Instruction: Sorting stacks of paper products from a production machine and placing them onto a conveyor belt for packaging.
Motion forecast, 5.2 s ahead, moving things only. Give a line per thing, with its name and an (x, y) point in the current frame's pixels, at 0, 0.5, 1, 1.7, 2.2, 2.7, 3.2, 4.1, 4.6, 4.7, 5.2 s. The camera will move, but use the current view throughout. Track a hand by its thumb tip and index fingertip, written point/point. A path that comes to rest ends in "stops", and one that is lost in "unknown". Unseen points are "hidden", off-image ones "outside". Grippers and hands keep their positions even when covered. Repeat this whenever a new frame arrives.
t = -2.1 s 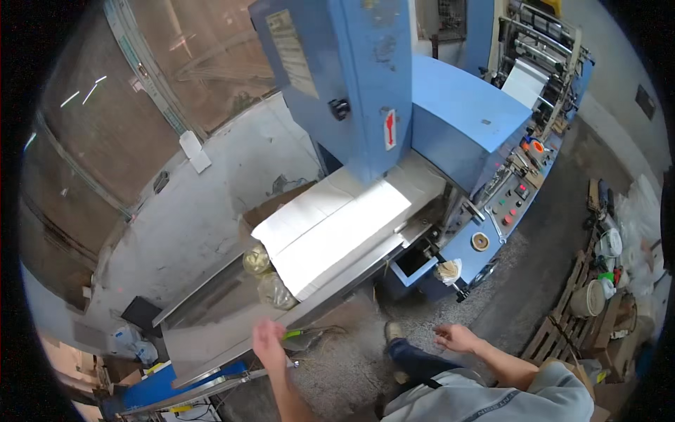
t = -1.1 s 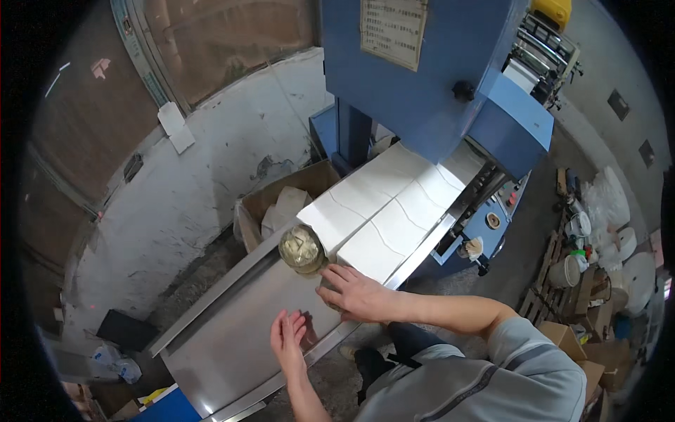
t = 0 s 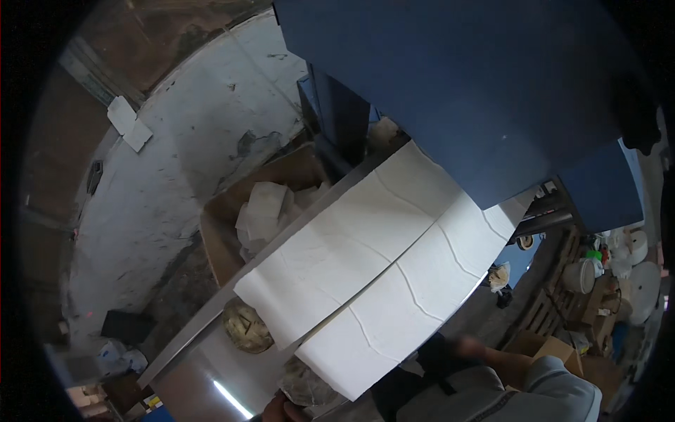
green air blow gun: (378, 368) (378, 368) (378, 368) (378, 368) (378, 368) (378, 368) (378, 368) outside outside outside outside
left hand: (289, 403)/(282, 396) (292, 399)/(289, 394) (337, 347)/(320, 340) (251, 349)/(222, 338) (259, 377)/(236, 365) (365, 416)/(351, 404) outside outside (443, 411)/(433, 409) (441, 414)/(432, 411) outside
right hand: (454, 350)/(455, 348) (445, 352)/(444, 352) (440, 354)/(441, 355) (441, 344)/(444, 347) (453, 327)/(452, 328) (450, 329)/(446, 328) (341, 378)/(345, 357) (353, 421)/(349, 412) (430, 402)/(433, 395) (412, 405)/(414, 398) outside

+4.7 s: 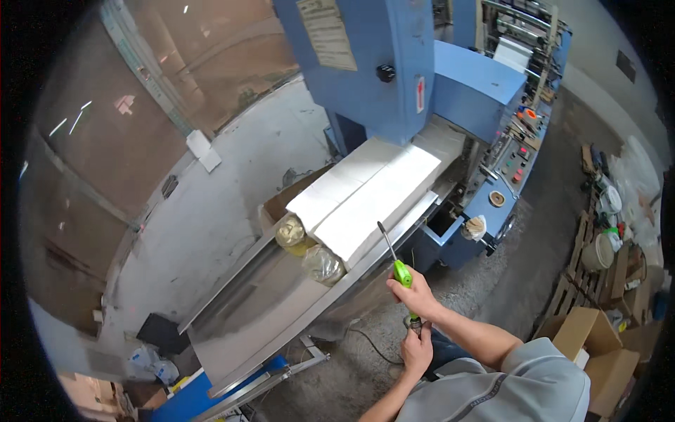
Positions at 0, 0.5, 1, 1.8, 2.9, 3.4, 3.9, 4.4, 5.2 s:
green air blow gun: (402, 274) (322, 310) (352, 304) (393, 295) (416, 289) (433, 297) (426, 295) (426, 289) (429, 296)
left hand: (431, 323)/(426, 330) (381, 337)/(390, 341) (386, 346)/(385, 340) (351, 250)/(370, 261) (370, 239)/(397, 243) (398, 238)/(384, 223) (395, 211)/(380, 192) stops
right hand: (391, 282)/(394, 280) (319, 324)/(322, 318) (350, 318)/(358, 312) (390, 311)/(388, 309) (408, 304)/(406, 299) (422, 305)/(422, 308) (417, 304)/(413, 309) (417, 300)/(417, 307) (419, 308)/(411, 306)

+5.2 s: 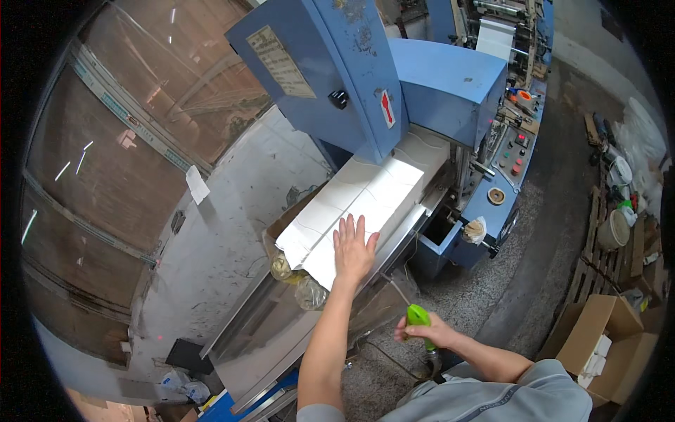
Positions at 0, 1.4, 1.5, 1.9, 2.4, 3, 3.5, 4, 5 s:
pale plastic-wrapped cylindrical weight: (310, 293) (310, 293) (310, 293) (310, 293) (310, 293) (310, 293) (309, 294) (307, 295) (397, 231)
left hand: (378, 235)/(363, 218) (389, 421)/(389, 417) (386, 420)/(386, 416) (316, 359)/(315, 354) (297, 254)/(280, 250) (278, 266)/(271, 262) (279, 256)/(275, 252) (297, 304)/(304, 303) (343, 266)/(314, 269)
right hand: (410, 330)/(404, 327) (334, 336)/(332, 325) (335, 336)/(333, 325) (366, 355)/(371, 349) (347, 292)/(352, 288) (293, 286)/(284, 273) (286, 298)/(270, 282) (317, 313)/(302, 298) (406, 208)/(401, 205)

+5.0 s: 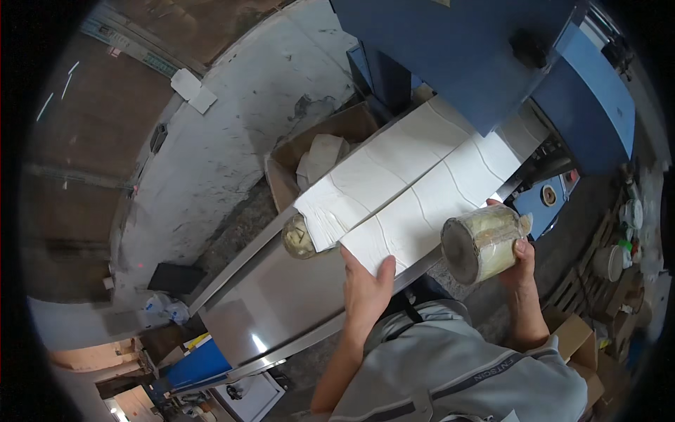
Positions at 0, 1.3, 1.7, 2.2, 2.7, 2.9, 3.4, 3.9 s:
pale plastic-wrapped cylindrical weight: (482, 244) (399, 300) (458, 298) (439, 294) (448, 267) (447, 268) (440, 279) (483, 271)
stack of white paper napkins: (370, 246) (233, 341) stops
stack of white paper napkins: (405, 223) (405, 223) (404, 220) (390, 233) (271, 311) (254, 325) stops
left hand: (394, 259)/(347, 247) (288, 319)/(288, 308) (423, 232)/(383, 222) (396, 249)/(368, 230) (263, 326)/(257, 310) (284, 309)/(266, 297) (368, 265)/(364, 261) (449, 204)/(409, 191)
right hand: (521, 242)/(492, 205) (416, 303)/(401, 264) (492, 287)/(452, 258) (469, 281)/(435, 251) (469, 263)/(443, 232) (468, 266)/(444, 238) (471, 268)/(435, 244) (516, 258)/(474, 236)

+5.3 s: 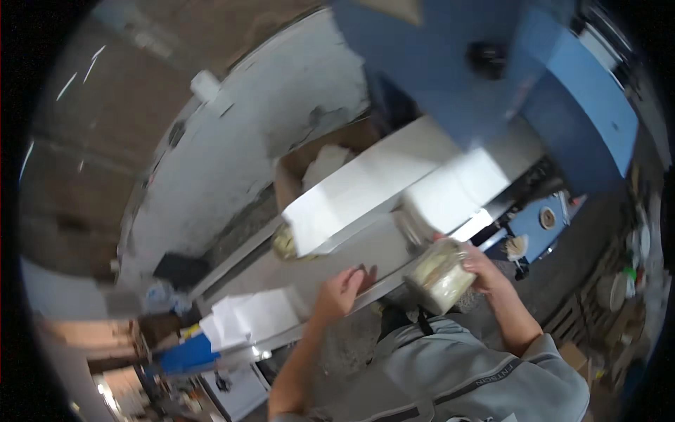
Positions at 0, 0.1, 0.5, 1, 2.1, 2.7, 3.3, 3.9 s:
pale plastic-wrapped cylindrical weight: (441, 276) (445, 279) (475, 281) (463, 286) (437, 257) (423, 247) (438, 207) (427, 224)
stack of white paper napkins: (216, 330) (216, 330) (216, 330) (216, 330) (216, 330) (216, 330) (216, 330) (209, 343)
stack of white paper napkins: (435, 203) (435, 203) (448, 185) (447, 187) (333, 268) (302, 291) (298, 295) (294, 298)
left hand: (361, 276)/(358, 272) (398, 246)/(390, 239) (464, 198)/(419, 186) (463, 199)/(417, 186) (325, 288)/(317, 265) (350, 296)/(336, 287) (313, 328)/(304, 319) (207, 333)/(216, 335)
right hand: (467, 267)/(440, 239) (475, 270)/(443, 244) (506, 273)/(473, 250) (493, 279)/(462, 254) (460, 256)/(446, 223) (437, 244)/(431, 216) (423, 236)/(425, 196) (308, 285)/(319, 271)

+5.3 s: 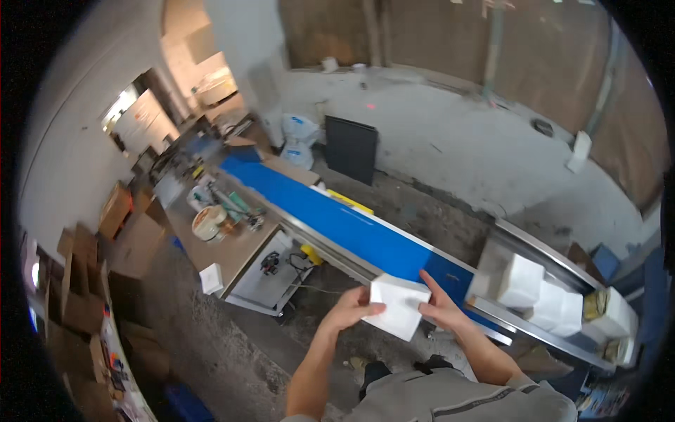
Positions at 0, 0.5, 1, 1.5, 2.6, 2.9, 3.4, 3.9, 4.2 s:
stack of white paper napkins: (398, 306) (294, 261) (254, 174) (237, 170) hidden hidden hidden hidden hidden
stack of white paper napkins: (521, 282) (521, 282) (521, 282) (521, 282) (521, 282) (510, 276) (426, 250) (315, 249) (280, 235)
stack of white paper napkins: (546, 304) (546, 304) (546, 304) (546, 304) (546, 304) (536, 302) (515, 283) stops
stack of white paper napkins: (567, 313) (567, 313) (567, 313) (567, 313) (567, 313) (560, 310) (548, 295) stops
left hand: (386, 306)/(385, 293) (288, 276)/(287, 269) (270, 336)/(272, 339) (267, 320)/(269, 324) (443, 265)/(440, 269) (486, 263)/(476, 272) (428, 252)/(430, 248) (296, 252)/(301, 243) (249, 241)/(253, 239)
right hand: (420, 304)/(422, 274) (312, 257)/(322, 242) (265, 172)/(275, 173) (266, 177)/(270, 179) (586, 312)/(591, 316) (572, 312)/(567, 315) (539, 262)/(547, 252) (321, 231)/(333, 218) (268, 215)/(281, 201)

